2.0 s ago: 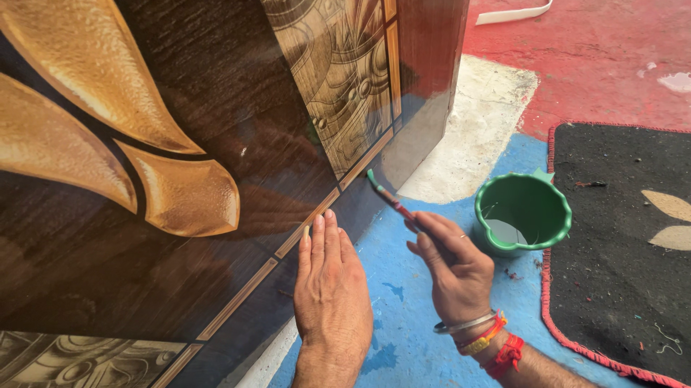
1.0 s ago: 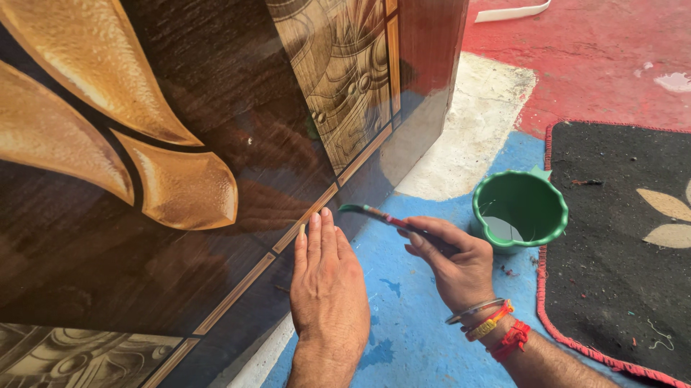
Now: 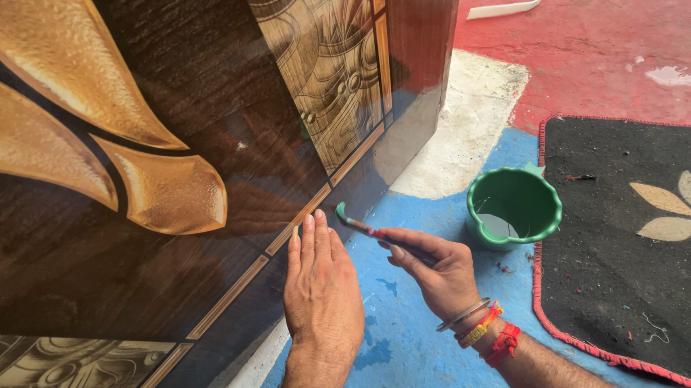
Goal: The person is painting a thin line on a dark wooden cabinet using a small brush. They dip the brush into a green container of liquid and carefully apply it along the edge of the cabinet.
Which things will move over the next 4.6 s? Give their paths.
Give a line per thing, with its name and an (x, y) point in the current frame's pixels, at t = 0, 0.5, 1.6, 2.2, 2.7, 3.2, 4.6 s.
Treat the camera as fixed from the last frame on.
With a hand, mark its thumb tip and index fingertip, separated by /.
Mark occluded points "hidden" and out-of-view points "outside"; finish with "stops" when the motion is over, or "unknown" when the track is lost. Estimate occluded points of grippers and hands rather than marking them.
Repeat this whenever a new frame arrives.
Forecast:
small red-handled paintbrush with green bristles: (379, 234) (386, 223) (383, 228) (406, 201) (385, 227) (376, 242) (356, 262)
left hand: (343, 268)/(327, 222) (344, 269)/(328, 223) (342, 267)/(327, 222) (345, 276)/(328, 228) (343, 275)/(329, 228) (339, 290)/(327, 247) (329, 311)/(318, 276)
right hand: (394, 252)/(387, 232) (403, 239)/(397, 219) (399, 243)/(392, 223) (422, 226)/(418, 201) (398, 244)/(391, 224) (392, 254)/(386, 238) (374, 284)/(362, 258)

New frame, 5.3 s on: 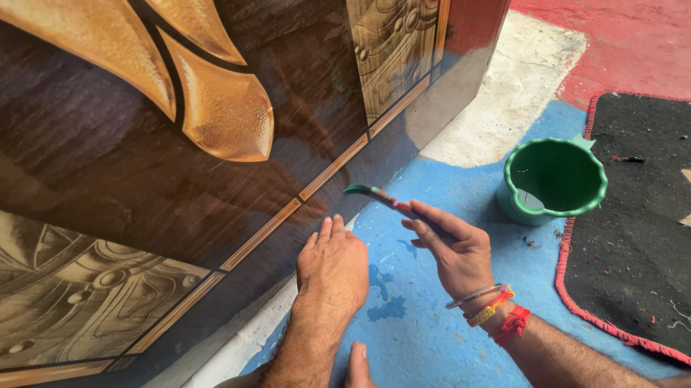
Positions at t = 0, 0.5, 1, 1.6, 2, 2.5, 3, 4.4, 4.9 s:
small red-handled paintbrush with green bristles: (401, 207) (434, 187) (404, 208) (428, 188) (442, 179) (415, 201) (392, 225) (425, 194) (401, 216)
left hand: (349, 268)/(344, 232) (349, 255)/(346, 216) (355, 256)/(348, 215) (351, 256)/(346, 219) (351, 256)/(346, 220) (353, 248)/(351, 212) stops
right hand: (417, 226)/(413, 204) (442, 208)/(439, 188) (425, 222)/(411, 206) (443, 202)/(436, 186) (455, 196)/(450, 182) (431, 216)/(423, 200) (412, 235)/(399, 223) (441, 210)/(435, 196) (420, 225)/(408, 214)

